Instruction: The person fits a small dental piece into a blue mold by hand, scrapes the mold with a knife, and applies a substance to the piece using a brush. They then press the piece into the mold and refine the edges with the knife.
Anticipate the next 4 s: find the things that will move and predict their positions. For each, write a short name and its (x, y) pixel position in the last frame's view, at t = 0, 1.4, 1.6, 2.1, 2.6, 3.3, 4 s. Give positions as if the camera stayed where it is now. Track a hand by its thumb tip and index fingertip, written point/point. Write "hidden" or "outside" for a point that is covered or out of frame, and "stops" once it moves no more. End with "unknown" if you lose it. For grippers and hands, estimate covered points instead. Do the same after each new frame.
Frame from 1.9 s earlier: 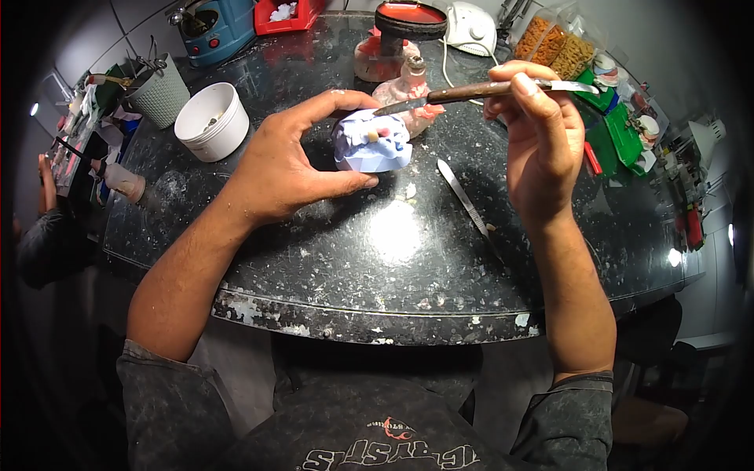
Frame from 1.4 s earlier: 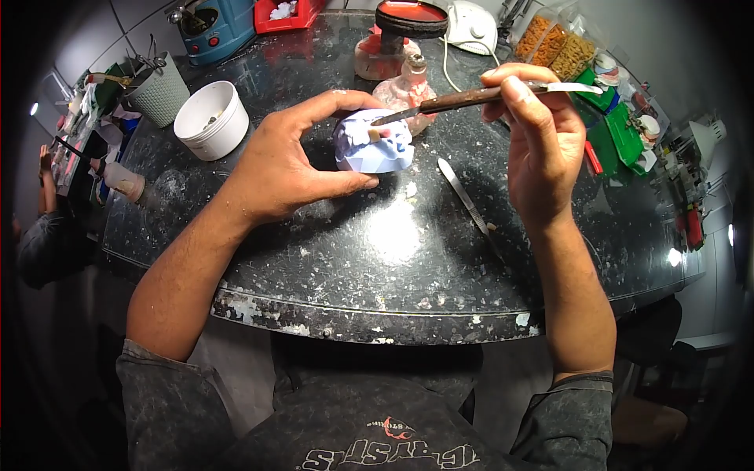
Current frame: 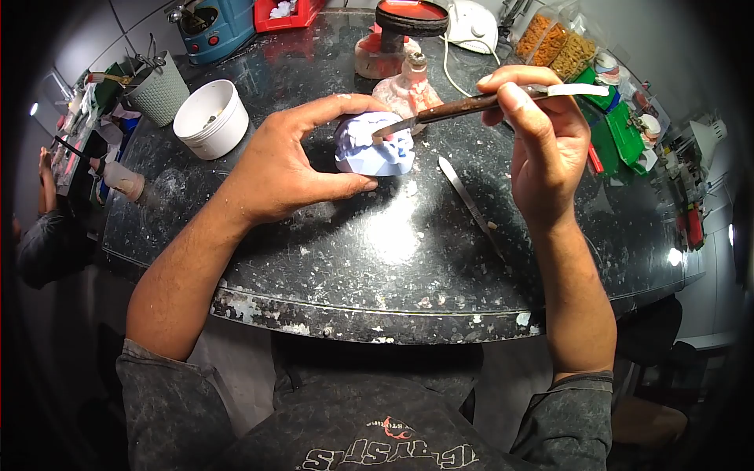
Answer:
blue dental mold: hidden (381, 159) (390, 179) (396, 190) (395, 194) (396, 200) (394, 201)
wooden-handled wax knife: (485, 102) (547, 142) (542, 177) hidden hidden hidden hidden
flat metal scalpel: (469, 204) (469, 204) (469, 204) (445, 185) (450, 184) (499, 104) (448, 179)
small ivory artificial tooth: hidden (386, 156) (396, 176) (403, 189) (402, 193) (405, 203) (407, 201)
right hand: (509, 92)/(493, 82) (530, 104)/(537, 123) (523, 147)/(537, 154) (455, 192)/(469, 183) (463, 185)/(469, 177) (547, 104)/(506, 80) (430, 205)/(423, 190)

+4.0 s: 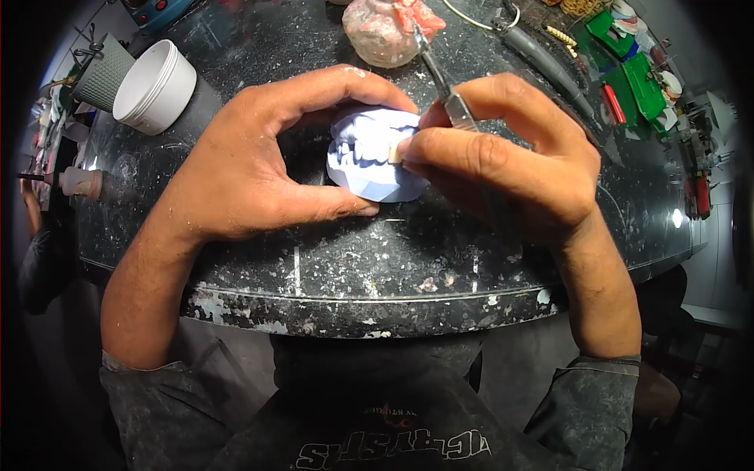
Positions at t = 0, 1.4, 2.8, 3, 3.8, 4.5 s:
flat metal scalpel: (464, 120) (448, 135) hidden hidden (452, 132) (451, 131)

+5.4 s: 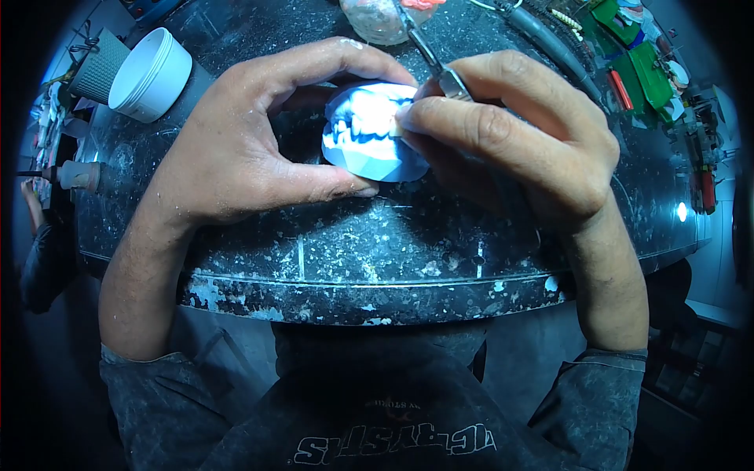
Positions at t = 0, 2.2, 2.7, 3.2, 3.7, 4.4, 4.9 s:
blue dental mold: (375, 132) (373, 132) (374, 132) (374, 132) (374, 132) (377, 136) (373, 89)
flat metal scalpel: (454, 87) (452, 87) (452, 88) (452, 88) (452, 87) (491, 109) (568, 68)
small ivory artificial tooth: (397, 124) (394, 124) (394, 124) (395, 124) (395, 124) (396, 132) (381, 94)
left hand: (351, 198)/(392, 77) (353, 198)/(393, 78) (351, 198)/(392, 78) (351, 196)/(392, 80) (352, 197)/(390, 79) (352, 194)/(394, 81) (346, 143)/(384, 36)

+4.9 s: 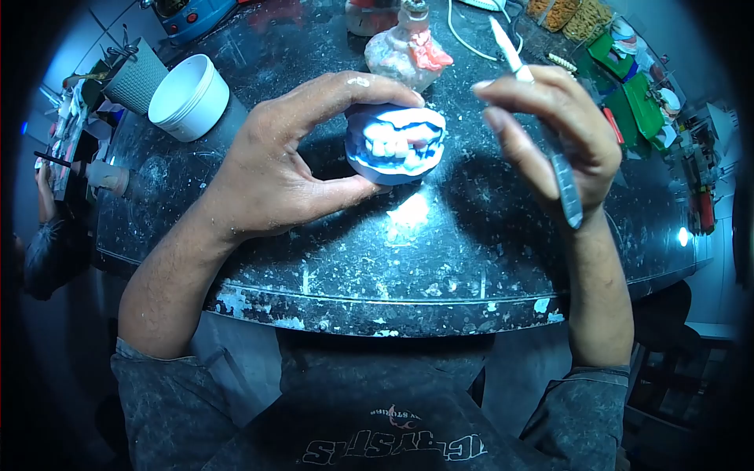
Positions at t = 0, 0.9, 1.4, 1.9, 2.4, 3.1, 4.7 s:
blue dental mold: (395, 142) (393, 149) (392, 152) (396, 159) stops
flat metal scalpel: (545, 125) (576, 125) (497, 197) hidden hidden hidden hidden
small ivory artificial tooth: (401, 147) (400, 151) (399, 156) (408, 164) stops
left hand: (370, 183)/(406, 102) (371, 187)/(406, 109) (373, 190)/(411, 115) (376, 198)/(413, 120) (378, 204)/(415, 122) stops
right hand: (500, 116)/(491, 90) (558, 85)/(520, 49) (486, 229)/(528, 242) (433, 167)/(427, 145) (433, 169)/(430, 149) stops

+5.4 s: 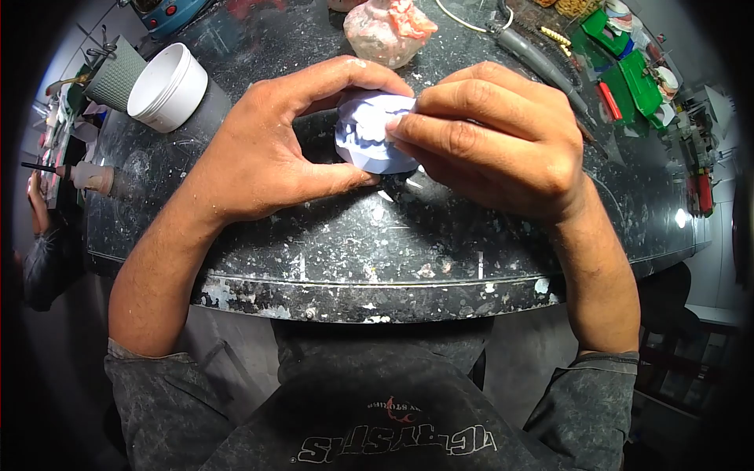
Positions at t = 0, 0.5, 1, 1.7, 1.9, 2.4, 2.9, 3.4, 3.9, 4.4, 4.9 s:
blue dental mold: (377, 132) (378, 132) (380, 130) (347, 101) (345, 99) (360, 77) (386, 79) (396, 86) stops
small ivory artificial tooth: (390, 134) (391, 133) (390, 130) (374, 98) (375, 96) (367, 92) (358, 88) (347, 84) stops
right hand: (422, 135)/(409, 120) (426, 132)/(414, 115) (459, 111)/(442, 86) (438, 110)/(435, 84) (439, 113)/(440, 91) (481, 66)/(486, 52) (405, 152)/(402, 32) (413, 177)/(436, 44) (427, 157)/(431, 40) stops

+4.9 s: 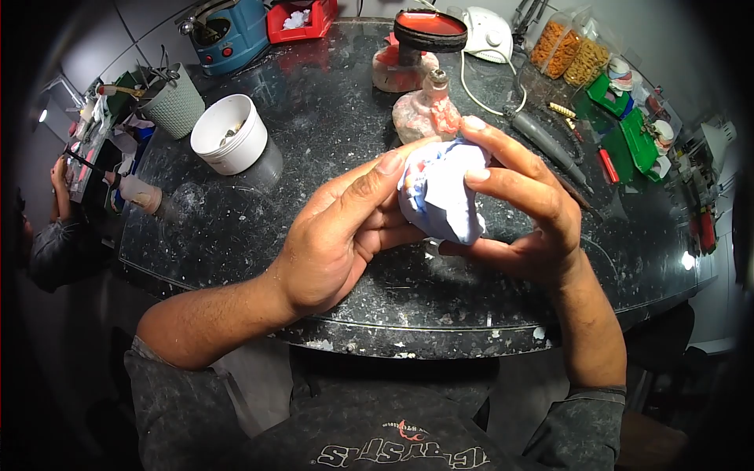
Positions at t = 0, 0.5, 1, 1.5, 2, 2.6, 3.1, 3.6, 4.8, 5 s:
blue dental mold: (443, 190) (427, 184) (409, 197) (408, 205) (405, 208) (402, 183) (399, 181) (401, 186) (409, 197) (405, 194)
wooden-handled wax knife: (581, 199) (569, 187) (562, 180) (558, 177) (621, 118) (574, 14) (507, 9) (588, 42) (518, 8) (540, 42)
small ivory artificial tooth: (410, 183) (397, 188) (397, 200) (403, 204) (407, 209) (397, 184) (399, 181) (403, 184) hidden hidden
left hand: (377, 148)/(428, 147) (441, 235)/(433, 142) (395, 223)/(425, 147) (376, 229)/(425, 176) (377, 228)/(429, 178) (375, 212)/(422, 146) (376, 209)/(405, 144) (383, 215)/(407, 148) (391, 230)/(409, 160) (389, 225)/(407, 159)
right hand: (456, 236)/(470, 170) (482, 212)/(512, 98) (533, 164)/(540, 157) (562, 179)/(567, 179) (633, 116)/(620, 93) (569, 13)/(549, 9) (501, 5)/outside (598, 30)/(590, 24) outside (575, 45)/(546, 31)

